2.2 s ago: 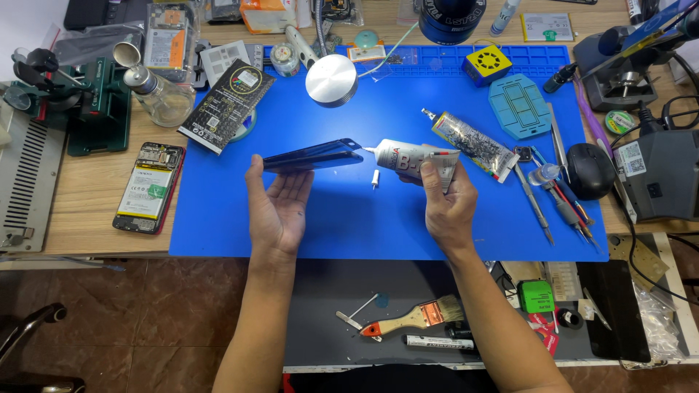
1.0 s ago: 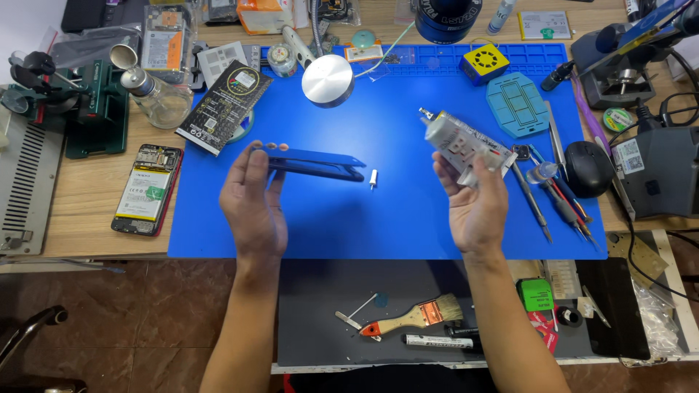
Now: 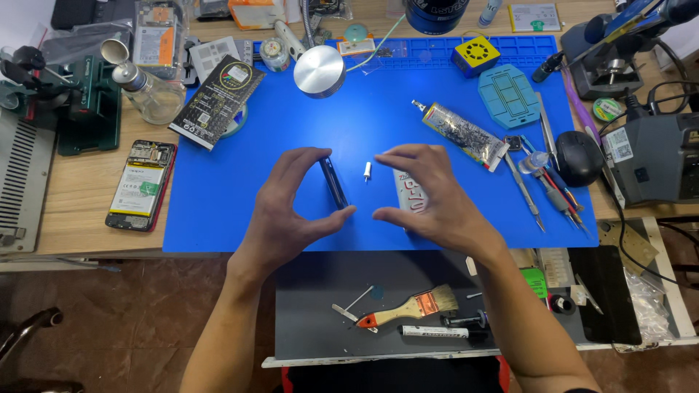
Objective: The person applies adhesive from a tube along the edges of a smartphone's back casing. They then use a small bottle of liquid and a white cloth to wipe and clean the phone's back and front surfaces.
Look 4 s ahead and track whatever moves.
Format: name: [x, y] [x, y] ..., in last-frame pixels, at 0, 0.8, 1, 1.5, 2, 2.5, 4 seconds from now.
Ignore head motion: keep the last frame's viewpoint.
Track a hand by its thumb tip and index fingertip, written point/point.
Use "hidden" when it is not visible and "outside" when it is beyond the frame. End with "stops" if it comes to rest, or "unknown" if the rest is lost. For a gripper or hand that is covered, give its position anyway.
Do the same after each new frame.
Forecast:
dark smartphone: [334, 183] [321, 182] [331, 178] [311, 157] [323, 166] [321, 173] [328, 176]
B-7000 adhesive tube: [411, 194] [411, 194] [411, 194] [410, 195] [456, 171] [477, 159] [443, 181]
left hand: [352, 209]/[328, 149] [346, 223]/[313, 144] [349, 213]/[328, 153] [309, 175]/[301, 129] [324, 181]/[311, 133] [319, 184]/[316, 143] [319, 188]/[330, 144]
right hand: [372, 216]/[375, 157] [326, 221]/[311, 153] [334, 220]/[319, 146] [399, 220]/[426, 183] [451, 200]/[462, 164] [460, 187]/[490, 136] [464, 194]/[463, 174]

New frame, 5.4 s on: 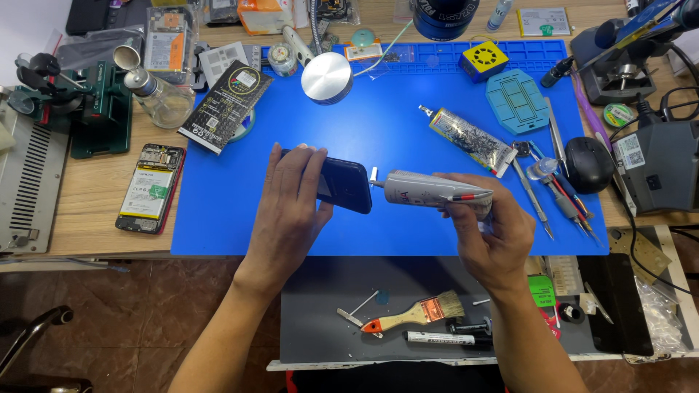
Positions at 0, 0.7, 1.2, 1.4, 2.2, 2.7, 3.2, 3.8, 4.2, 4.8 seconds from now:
dark smartphone: [328, 180] [324, 179] [322, 177] [321, 176] [318, 174] [316, 182] [325, 197] [325, 198] [325, 198] [332, 198]
B-7000 adhesive tube: [436, 192] [432, 196] [429, 198] [427, 199] [424, 201] [436, 182] [420, 175] [415, 176] [413, 178] [465, 172]
left hand: [325, 194]/[322, 151] [322, 194]/[317, 148] [321, 192]/[315, 147] [321, 194]/[314, 147] [320, 193]/[310, 145] [332, 211]/[304, 168] [341, 215]/[316, 184] [340, 215]/[316, 185] [341, 216]/[315, 187] [348, 210]/[330, 179]
right hand: [454, 202]/[455, 184] [451, 204]/[450, 184] [447, 206]/[446, 187] [444, 207]/[445, 190] [440, 209]/[440, 191] [457, 189]/[452, 171] [440, 178]/[437, 160] [435, 180]/[431, 161] [431, 182]/[429, 163] [465, 193]/[478, 169]

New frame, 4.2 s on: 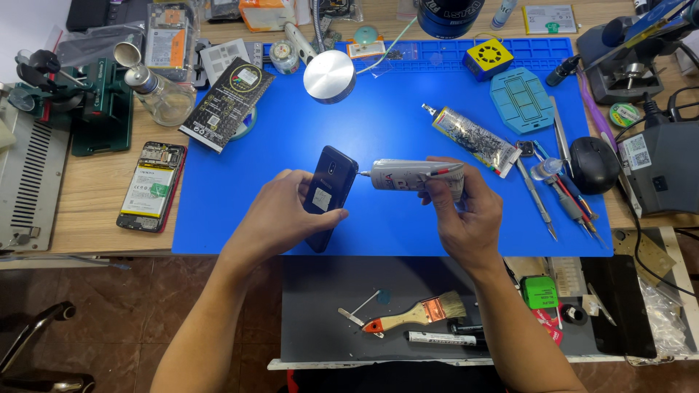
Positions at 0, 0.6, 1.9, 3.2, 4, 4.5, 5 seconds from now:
dark smartphone: [328, 196] [335, 196] [355, 206] [355, 220] [319, 206] [306, 190] [332, 190]
B-7000 adhesive tube: [417, 177] [470, 171] [453, 207] stops
left hand: [344, 215]/[317, 186] [351, 209]/[333, 177] [380, 231]/[348, 187] [365, 246]/[341, 189] [350, 246]/[318, 179] [302, 199]/[322, 170] [331, 197]/[347, 171]
right hand: [435, 182]/[433, 162] [469, 193]/[482, 168] [389, 222]/[380, 182] [406, 261]/[373, 184] [476, 164]/[399, 176] [425, 312]/[416, 291] [463, 291]/[462, 281]

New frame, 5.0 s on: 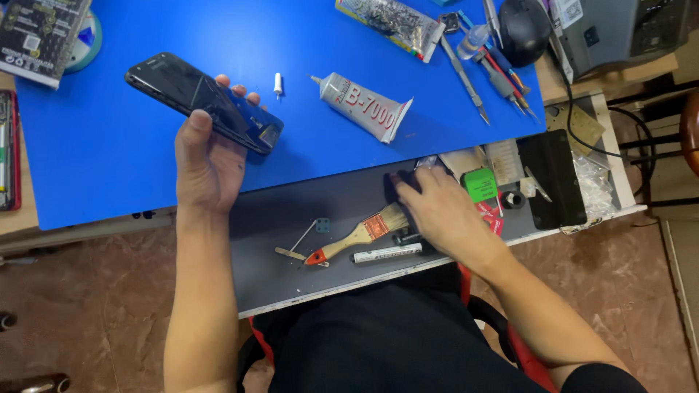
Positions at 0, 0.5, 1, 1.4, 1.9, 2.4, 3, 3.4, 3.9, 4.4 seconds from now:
dark smartphone: [204, 104] [218, 100] [295, 109] [423, 119] [365, 121] [267, 124] [249, 160] [218, 152] [211, 122] [197, 120]
left hand: [197, 111]/[225, 78] [209, 109]/[237, 79] [286, 151]/[306, 95] [404, 145]/[415, 107] [329, 115]/[368, 104] [238, 116]/[286, 87] [225, 182]/[288, 127] [202, 194]/[253, 105] [18, 123]/[19, 78] [76, 131]/[47, 105]
right hand: [400, 200]/[399, 191] [378, 215]/[377, 211] [575, 192]/[572, 181] [545, 193]/[557, 170] [392, 182]/[411, 119] [309, 166]/[292, 98] [277, 177]/[257, 63] [277, 140]/[290, 24] [237, 124]/[231, 31] [224, 127]/[202, 13]

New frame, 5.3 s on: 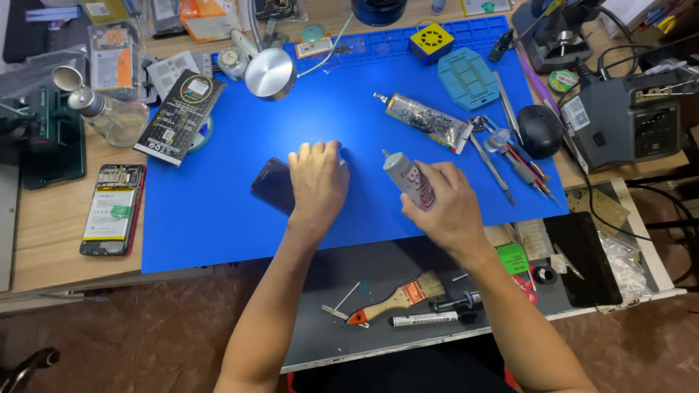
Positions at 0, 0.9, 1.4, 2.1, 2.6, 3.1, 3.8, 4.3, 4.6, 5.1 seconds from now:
B-7000 adhesive tube: [412, 182] [419, 204] [418, 203] [417, 204] [417, 215] [411, 232] [405, 252] stops
small white tube cap: hidden [380, 157] [383, 160] [383, 161] [391, 190] hidden hidden hidden hidden [365, 249]
white cloth: hidden hidden hidden hidden hidden hidden outside [264, 165] [305, 210] [417, 194]
left hand: [342, 168]/[337, 150] [378, 155]/[382, 143] [381, 158]/[387, 145] [382, 160]/[388, 149] [392, 192]/[399, 155] [158, 98]/[153, 81] outside [284, 199]/[284, 183] [317, 226]/[317, 210] [408, 186]/[421, 171]
right hand: [399, 198]/[417, 164] [408, 212]/[406, 174] [408, 211]/[407, 176] [407, 209]/[406, 173] [408, 223]/[398, 193] [382, 286]/[370, 254] [357, 231]/[347, 213] [292, 207]/[287, 171] [324, 222]/[321, 205] [420, 196]/[417, 177]

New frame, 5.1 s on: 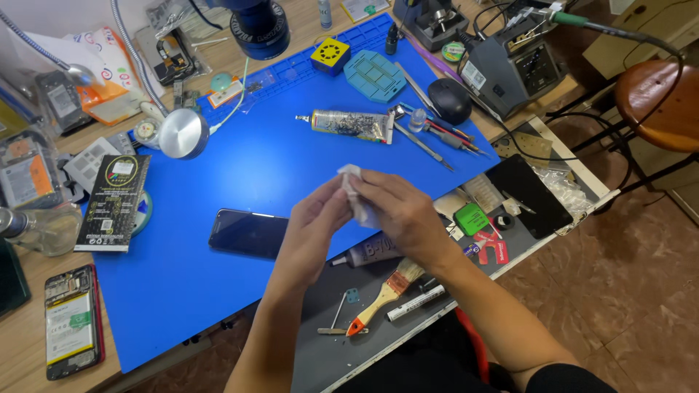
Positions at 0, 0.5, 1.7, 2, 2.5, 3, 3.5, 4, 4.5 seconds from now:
white cloth: [355, 194] [481, 136] [307, 191] [300, 193] [301, 194] [301, 194] [306, 191] [270, 208] [223, 217]
small clear liquid bottle: [417, 120] [413, 118] [255, 205] [257, 204] [265, 200] [266, 201] [163, 209] [173, 204] [173, 204]
left hand: [343, 191]/[353, 173] [425, 125]/[409, 111] [266, 210]/[255, 187] [262, 208]/[262, 187] [259, 201]/[268, 182] [262, 201]/[268, 181] [168, 208]/[165, 199] [185, 207]/[166, 192] [157, 241]/[146, 222]
right hand: [357, 195]/[348, 180] [493, 122]/[502, 101] [297, 197]/[302, 168] [296, 197]/[294, 173] [302, 197]/[295, 176] [303, 195]/[297, 174] [305, 195]/[297, 180] [274, 213]/[263, 210] [228, 217]/[227, 222]

